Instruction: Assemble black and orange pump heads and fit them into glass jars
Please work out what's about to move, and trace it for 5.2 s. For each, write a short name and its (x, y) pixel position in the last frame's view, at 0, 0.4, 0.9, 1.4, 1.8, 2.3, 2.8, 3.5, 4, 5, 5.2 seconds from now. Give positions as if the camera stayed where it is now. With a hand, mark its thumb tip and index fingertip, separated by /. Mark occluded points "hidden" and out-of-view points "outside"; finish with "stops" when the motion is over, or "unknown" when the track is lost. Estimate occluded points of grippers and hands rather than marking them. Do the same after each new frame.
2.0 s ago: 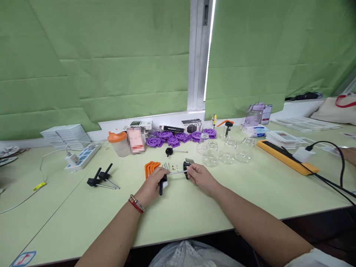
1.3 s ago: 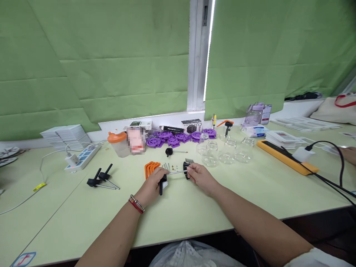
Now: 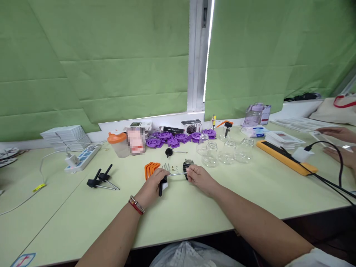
black pump head with metal rod: (165, 179) (165, 178) (165, 179) (160, 173) (172, 146) (174, 148) stops
black pump head with metal rod: (105, 177) (105, 177) (105, 177) (105, 177) (105, 177) (105, 177) (105, 177) (107, 167) (115, 171) (131, 163) (150, 165)
left hand: (165, 183)/(172, 176) (165, 182)/(173, 174) (158, 187)/(170, 172) (157, 181)/(161, 163) (158, 173)/(152, 159) (155, 171)/(149, 159) (120, 166)/(109, 162) (117, 173)/(113, 167) (120, 173)/(112, 166) (139, 160)/(137, 157) (155, 165)/(152, 159)
right hand: (186, 168)/(189, 178) (187, 167)/(189, 175) (161, 198)/(168, 197) (165, 185)/(170, 188) (173, 153)/(175, 155) (174, 154)/(177, 153) (174, 151)/(180, 152) (183, 163)/(184, 164) (177, 167)/(176, 168) (168, 172)/(170, 173) (172, 174)/(175, 176)

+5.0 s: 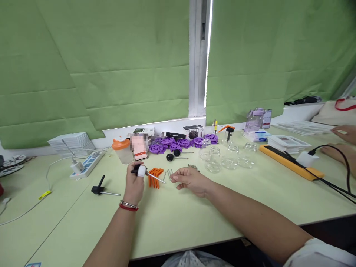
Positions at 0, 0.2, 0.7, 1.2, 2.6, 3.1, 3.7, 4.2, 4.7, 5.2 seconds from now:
black pump head with metal rod: (139, 171) (159, 172) (173, 177) (165, 178) (166, 180) stops
left hand: (144, 167)/(142, 164) (159, 171)/(156, 165) (166, 187)/(170, 169) (166, 179)/(167, 176) (167, 182)/(169, 180) stops
right hand: (172, 178)/(175, 179) (177, 180)/(179, 183) (183, 176)/(185, 178) (187, 173)/(188, 174) (187, 175)/(189, 177) (187, 172)/(190, 177) (188, 173)/(189, 174) (187, 174)/(189, 176) (187, 173)/(191, 179) (187, 170)/(190, 180)

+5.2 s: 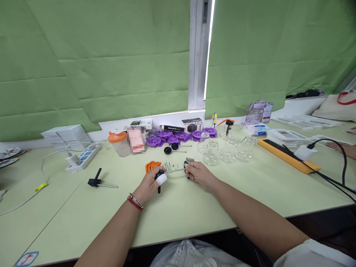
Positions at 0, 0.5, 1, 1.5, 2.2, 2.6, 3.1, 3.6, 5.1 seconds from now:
black pump head with metal rod: (161, 174) (161, 172) (160, 172) (160, 171) (160, 172) (160, 172) (160, 172) (160, 172) (165, 151)
left hand: (166, 175)/(167, 174) (165, 174)/(166, 172) (165, 173)/(166, 172) (165, 174)/(166, 173) (165, 173)/(166, 172) (165, 174)/(166, 173) (165, 174)/(166, 173) (164, 174)/(166, 173) (140, 161)/(135, 154)
right hand: (184, 163)/(187, 173) (184, 166)/(187, 170) (184, 165)/(185, 169) (184, 163)/(186, 172) (184, 164)/(186, 169) (183, 164)/(187, 172) (183, 165)/(186, 172) (183, 167)/(185, 170) (167, 161)/(168, 164)

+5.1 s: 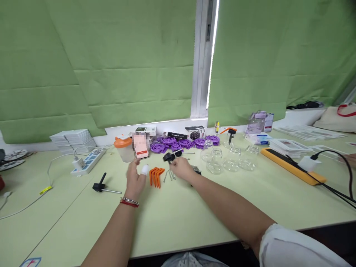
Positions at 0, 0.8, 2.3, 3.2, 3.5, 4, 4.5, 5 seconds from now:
black pump head with metal rod: (170, 157) (184, 155) stops
black pump head with metal rod: (101, 188) (112, 185) (157, 170) (166, 178) (166, 183) stops
left hand: (145, 167)/(141, 160) (122, 180)/(115, 174) (160, 174)/(158, 165) (162, 183)/(167, 173) (161, 188)/(166, 179) (164, 190)/(166, 179) (169, 189)/(172, 181) (169, 190)/(172, 181)
right hand: (171, 168)/(172, 171) (186, 160)/(187, 158) (182, 166)/(182, 168) (189, 172)/(190, 176) (190, 176)/(190, 175) (190, 178)/(189, 177) stops

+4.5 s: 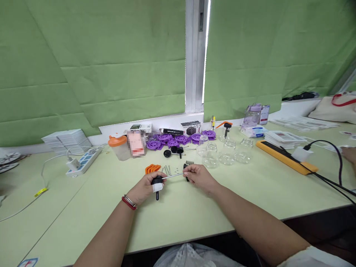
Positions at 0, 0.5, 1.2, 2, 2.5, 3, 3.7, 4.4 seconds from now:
right hand: (183, 174)/(184, 174) (183, 173)/(184, 174) (183, 170)/(186, 176) (183, 169)/(186, 181) (182, 172)/(185, 178) (182, 171)/(184, 174) (182, 172)/(185, 177) (182, 171)/(185, 178)

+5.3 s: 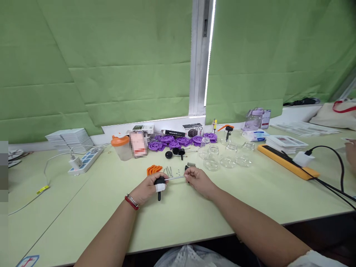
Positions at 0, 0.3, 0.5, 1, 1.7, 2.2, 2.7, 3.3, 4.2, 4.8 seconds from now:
black pump head with metal rod: (161, 181) (162, 181) (162, 181) (163, 182) (164, 159) stops
short black plastic tube: hidden hidden hidden hidden (194, 180) (194, 180) (194, 180) (194, 180) (174, 183) (170, 185)
left hand: (167, 187)/(169, 180) (168, 187)/(169, 180) (168, 187)/(169, 180) (168, 187)/(170, 180) (154, 170)/(152, 163) (150, 170)/(147, 166) (157, 178)/(160, 172) (157, 176)/(159, 170) (176, 185)/(178, 182) (171, 181)/(172, 179)
right hand: (184, 176)/(185, 176) (185, 176)/(186, 179) (186, 176)/(187, 180) (184, 179)/(181, 181) (180, 158)/(178, 158) (180, 160)/(180, 159) (180, 162)/(180, 160) (190, 160)/(187, 160) (176, 186)/(174, 187) (190, 164)/(188, 165)

